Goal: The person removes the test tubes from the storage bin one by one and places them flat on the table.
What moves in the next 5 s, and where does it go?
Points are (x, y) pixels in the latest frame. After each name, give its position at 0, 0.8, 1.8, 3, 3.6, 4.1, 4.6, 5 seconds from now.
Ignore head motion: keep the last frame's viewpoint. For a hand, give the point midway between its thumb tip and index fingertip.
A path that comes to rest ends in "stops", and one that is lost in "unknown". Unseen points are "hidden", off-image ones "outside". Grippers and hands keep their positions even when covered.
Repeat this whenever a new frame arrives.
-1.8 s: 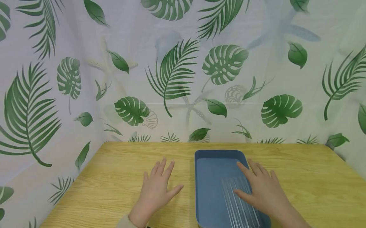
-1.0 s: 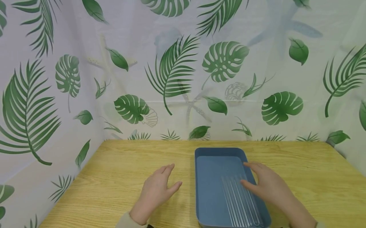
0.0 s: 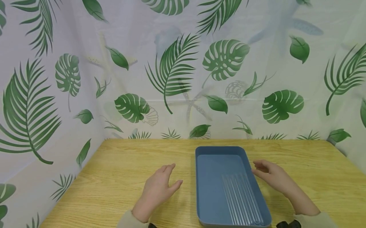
left hand: (185, 167) (185, 167) (206, 170) (228, 186) (229, 193) (230, 192) stops
right hand: (251, 162) (251, 166) (251, 169) stops

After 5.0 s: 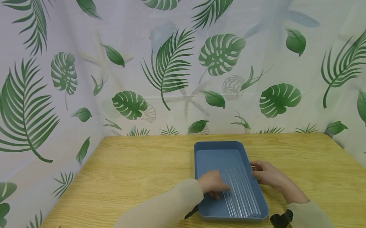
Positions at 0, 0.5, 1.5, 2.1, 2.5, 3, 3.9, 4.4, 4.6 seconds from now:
clear glass test tube: (225, 193) (222, 193) (217, 167) (208, 160) (197, 160) (188, 162) (183, 168) (182, 172) (182, 173)
left hand: (227, 184) (225, 184) (221, 158) (213, 153) (204, 153) (194, 154) (188, 160) (189, 164) (189, 166)

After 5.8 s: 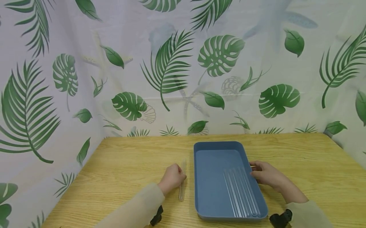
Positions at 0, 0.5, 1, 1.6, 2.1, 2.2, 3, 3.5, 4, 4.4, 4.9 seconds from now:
left hand: (189, 170) (189, 169) (189, 169) (189, 167) (192, 164) (193, 162) (208, 162) (215, 167) (222, 176) (226, 179) (229, 178)

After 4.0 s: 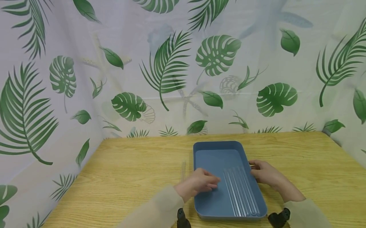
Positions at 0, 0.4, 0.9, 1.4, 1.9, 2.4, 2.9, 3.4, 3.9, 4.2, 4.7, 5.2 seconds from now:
clear glass test tube: (230, 192) (230, 192) (230, 192) (232, 192) (232, 192) (233, 192) (233, 191) (232, 191) (233, 191) (232, 190) (232, 188) (225, 175)
left hand: (221, 174) (225, 178) (228, 177) (230, 177) (231, 177) (232, 177) (233, 182) (233, 184) (233, 184) (232, 184) (232, 179) (228, 165)

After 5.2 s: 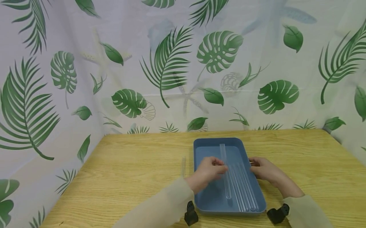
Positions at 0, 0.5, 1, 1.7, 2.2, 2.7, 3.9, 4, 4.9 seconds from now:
clear glass test tube: (225, 172) (220, 163) (212, 160) (195, 163) (181, 167) (173, 170) (172, 175) stops
left hand: (228, 162) (223, 154) (217, 151) (200, 153) (188, 158) (181, 161) (180, 165) stops

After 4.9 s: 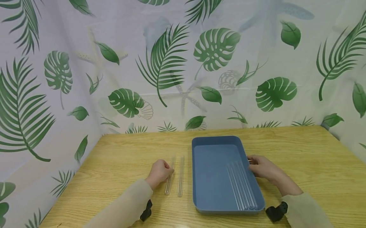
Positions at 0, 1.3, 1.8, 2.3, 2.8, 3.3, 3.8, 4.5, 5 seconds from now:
left hand: (178, 166) (177, 166) (177, 166) (177, 163) (184, 158) (197, 156) (207, 157) (220, 162) (228, 167)

